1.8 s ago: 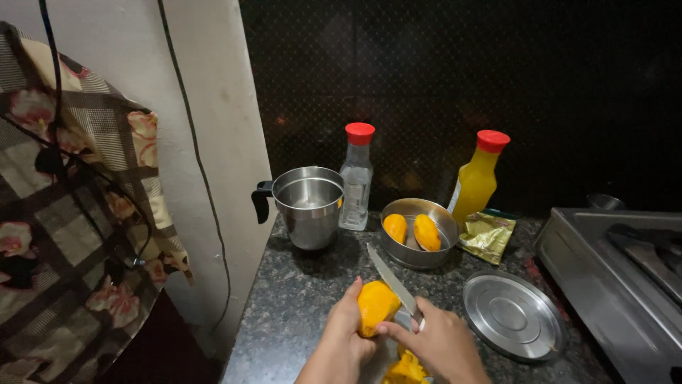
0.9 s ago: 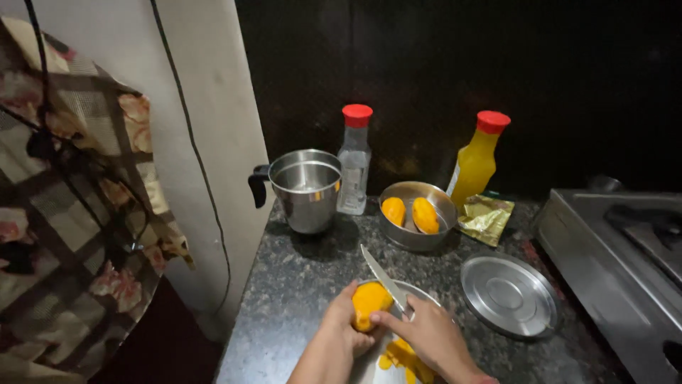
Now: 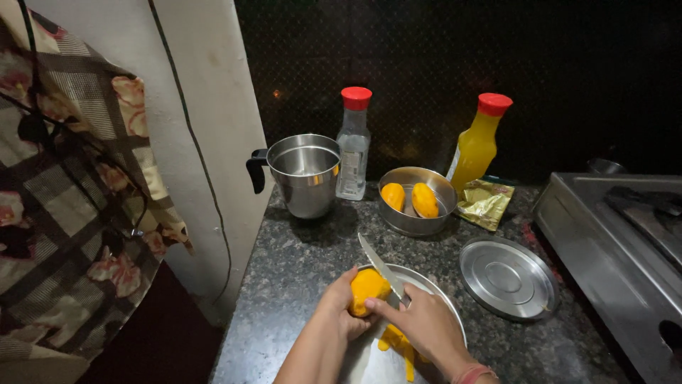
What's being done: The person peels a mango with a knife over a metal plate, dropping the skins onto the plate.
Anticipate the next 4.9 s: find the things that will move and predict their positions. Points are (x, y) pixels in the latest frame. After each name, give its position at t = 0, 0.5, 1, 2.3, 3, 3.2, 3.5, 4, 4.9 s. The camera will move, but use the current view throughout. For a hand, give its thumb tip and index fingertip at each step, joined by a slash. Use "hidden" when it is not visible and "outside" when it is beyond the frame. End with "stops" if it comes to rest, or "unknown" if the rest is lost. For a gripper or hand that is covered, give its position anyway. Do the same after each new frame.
knife with green handle: (396, 287) (389, 288) (381, 290) (418, 281) (407, 274) (405, 273) (402, 273) (398, 273) (396, 274)
left hand: (353, 267)/(372, 279) (352, 268)/(377, 278) (349, 270)/(372, 276) (344, 265)/(368, 276) (365, 265)/(388, 282) (366, 266)/(388, 283) (367, 267)/(388, 288) (366, 265)/(383, 279) (364, 264)/(380, 270)
right hand: (370, 305)/(396, 307) (367, 307)/(398, 319) (366, 303)/(390, 310) (403, 286)/(425, 289) (388, 290)/(403, 291) (383, 293)/(413, 294) (375, 290)/(398, 289) (376, 284)/(394, 293) (379, 284)/(401, 294)

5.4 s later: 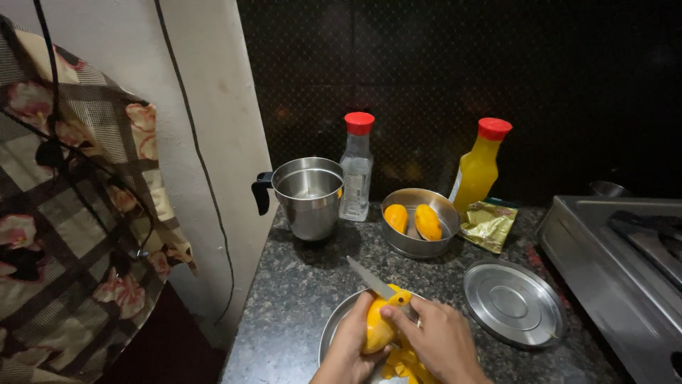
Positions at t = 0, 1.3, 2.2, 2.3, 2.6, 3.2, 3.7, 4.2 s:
partly peeled yellow mango: (383, 319) (386, 310) (346, 295) (348, 297) (349, 300) (352, 308) stops
knife with green handle: (399, 301) (391, 331) (403, 319) (405, 315) (379, 305) (381, 293) (376, 293) (371, 297)
left hand: (369, 290)/(387, 302) (373, 287)/(393, 306) (329, 277)/(355, 284) (334, 278)/(357, 285) (335, 278)/(358, 286) (342, 285)/(368, 303) stops
right hand: (385, 311)/(417, 326) (376, 347)/(408, 338) (404, 326)/(422, 325) (403, 323)/(420, 323) (389, 302)/(398, 311) (352, 321)/(388, 307) (350, 325)/(382, 300) (351, 323)/(374, 298)

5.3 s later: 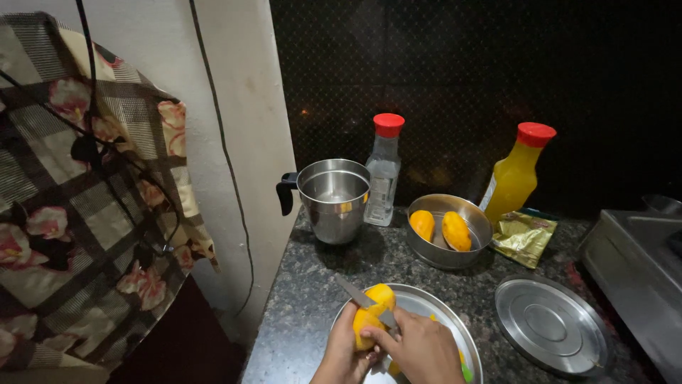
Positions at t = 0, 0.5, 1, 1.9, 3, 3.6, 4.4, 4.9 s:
partly peeled yellow mango: (373, 317) (380, 320) (404, 318) (403, 317) (382, 312) (383, 314) (389, 311) (394, 312)
knife with green handle: (388, 318) (398, 321) (427, 312) (422, 324) (432, 324) (444, 298) (434, 302) (434, 301)
left hand: (356, 299)/(378, 305) (359, 299)/(391, 307) (398, 281)/(422, 303) (403, 284)/(418, 311) (374, 276)/(392, 296) (381, 280)/(398, 302) (383, 281)/(396, 292) (390, 283)/(414, 304)
right hand: (366, 331)/(395, 328) (383, 328)/(406, 340) (401, 339)/(427, 335) (396, 338)/(430, 344) (430, 314)/(437, 333) (448, 306)/(440, 316) (439, 305)/(431, 303) (419, 310)/(431, 328)

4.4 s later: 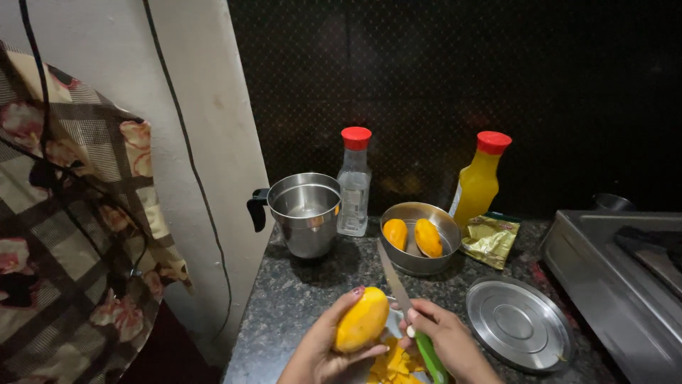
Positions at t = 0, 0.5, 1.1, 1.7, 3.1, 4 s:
partly peeled yellow mango: (361, 320) (366, 320) (370, 326) (372, 328) stops
knife with green handle: (406, 307) (405, 307) (403, 305) (402, 305) (399, 309) (395, 319)
left hand: (354, 290)/(368, 300) (361, 291)/(386, 311) (363, 289)/(390, 310) (368, 290)/(390, 307) (369, 292)/(395, 314) (364, 291)/(393, 304)
right hand: (410, 310)/(403, 308) (390, 316)/(403, 334) (382, 316)/(398, 327) (381, 317)/(399, 331) (377, 329)/(402, 327) (372, 341)/(403, 341)

